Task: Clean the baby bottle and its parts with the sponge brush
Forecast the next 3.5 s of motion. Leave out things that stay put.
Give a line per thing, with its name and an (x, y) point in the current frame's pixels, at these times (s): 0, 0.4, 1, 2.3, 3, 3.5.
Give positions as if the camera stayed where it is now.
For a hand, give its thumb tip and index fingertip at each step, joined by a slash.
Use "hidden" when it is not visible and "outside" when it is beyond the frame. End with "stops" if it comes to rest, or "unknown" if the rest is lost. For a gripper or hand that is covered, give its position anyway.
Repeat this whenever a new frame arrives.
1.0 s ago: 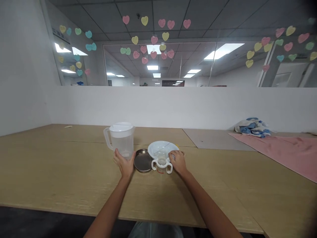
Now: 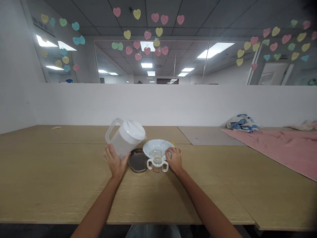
left hand: (130, 152)/(112, 143) (130, 152)/(117, 143) (131, 153)/(120, 142) stops
right hand: (168, 151)/(166, 152) (172, 149)/(170, 149) (175, 155)/(174, 155) stops

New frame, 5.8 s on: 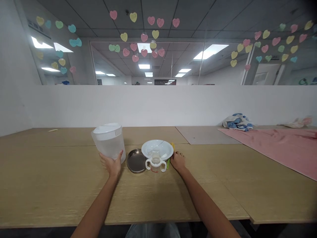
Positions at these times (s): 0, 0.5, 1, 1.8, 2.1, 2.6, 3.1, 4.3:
yellow sponge brush with green handle: (171, 155) (171, 155) (171, 155) (171, 155) (171, 155) (171, 155) (174, 153) (164, 143)
right hand: (173, 155)/(173, 155) (173, 155)/(172, 155) (172, 154)/(172, 155) (171, 156)/(172, 155) (173, 155)/(173, 151) (172, 156)/(171, 153) (173, 156)/(174, 153) (171, 149)/(167, 144)

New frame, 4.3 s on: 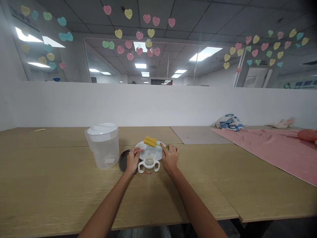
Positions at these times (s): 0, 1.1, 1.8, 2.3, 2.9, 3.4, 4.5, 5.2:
yellow sponge brush with green handle: (157, 143) (150, 151) (157, 144) (159, 143) (159, 142) (160, 142) (152, 150) (151, 149)
clear nipple with straw: (142, 147) (136, 145) (125, 145) (133, 157) (129, 158) stops
clear bottle cap: (149, 153) (149, 153) (149, 153) (149, 153) (149, 153) (145, 149) (139, 149) (142, 149)
left hand: (140, 150)/(141, 149) (136, 148)/(134, 147) (127, 148)/(127, 147) (134, 154)/(134, 154) (144, 151)/(146, 150) (145, 149)/(145, 149) (139, 152)/(137, 141) (139, 154)/(141, 144)
right hand: (165, 149)/(160, 144) (160, 153)/(155, 151) (164, 150)/(161, 147) (166, 149)/(164, 146) (166, 149)/(164, 146) (166, 149)/(163, 146) (162, 153)/(158, 153) (161, 152)/(159, 151)

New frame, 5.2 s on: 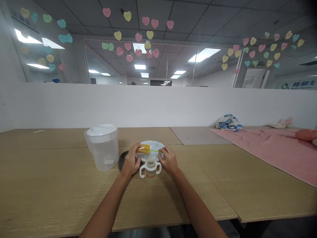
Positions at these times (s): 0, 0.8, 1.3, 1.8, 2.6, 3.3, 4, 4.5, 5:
yellow sponge brush with green handle: (150, 150) (153, 145) (153, 145) (153, 146) (153, 147) (155, 146) (156, 146) stops
clear bottle cap: (141, 149) (124, 153) (125, 153) (128, 153) (139, 151) (124, 152) (126, 157) stops
left hand: (138, 155)/(140, 145) (129, 155)/(130, 146) (129, 154)/(127, 147) (131, 156)/(132, 147) (141, 151)/(142, 150) (129, 151)/(125, 148) (128, 160)/(131, 161) (126, 158)/(131, 152) (152, 153)/(149, 154)
right hand: (161, 153)/(158, 151) (163, 150)/(160, 149) (163, 150)/(160, 149) (163, 150)/(160, 149) (163, 151)/(160, 151) (165, 151)/(162, 151) stops

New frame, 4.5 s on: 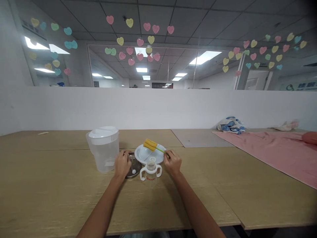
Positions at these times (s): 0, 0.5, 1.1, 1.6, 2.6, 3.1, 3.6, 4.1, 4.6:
baby bottle with white handles: (151, 172) (151, 172) (151, 172) (151, 172) (156, 171) (134, 155) (133, 161) (142, 163) (133, 155)
yellow sponge brush with green handle: (157, 148) (156, 145) (153, 144) (135, 154) (149, 148) hidden hidden (152, 161) (168, 146)
white screw collar ring: (152, 160) (152, 159) (146, 150) (129, 158) (127, 164) stops
left hand: (127, 160)/(131, 154) (153, 155)/(150, 157) (144, 152)/(146, 153) (130, 158)/(128, 155) (158, 178)/(154, 162) (139, 156)/(132, 148) (139, 160)/(136, 151) (143, 163)/(148, 157) (134, 156)/(140, 149)
right hand: (166, 153)/(164, 153) (167, 153)/(164, 152) (169, 153)/(166, 154) (166, 155)/(163, 156) (168, 154)/(164, 153) (166, 156)/(162, 153) (162, 158)/(162, 160) (156, 162)/(156, 163) (176, 150)/(174, 154)

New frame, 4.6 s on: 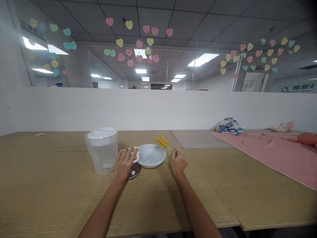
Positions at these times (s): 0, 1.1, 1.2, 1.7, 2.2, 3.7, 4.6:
baby bottle with white handles: (132, 156) (157, 174) (155, 172) stops
yellow sponge brush with green handle: (167, 147) (167, 160) (167, 159) (166, 153) stops
clear nipple with straw: (131, 159) (131, 159) (131, 159) hidden hidden (130, 161) (131, 152)
left hand: (133, 157)/(139, 150) (159, 180)/(155, 168) (158, 176)/(153, 166) (145, 149)/(147, 150) (149, 155)/(152, 158) (130, 164)/(130, 165) (130, 154)/(132, 152)
right hand: (175, 151)/(173, 155) (169, 163)/(168, 160) (169, 163)/(167, 160) (168, 162)/(166, 161) (170, 156)/(168, 159) (170, 146)/(165, 152) (172, 146)/(167, 152)

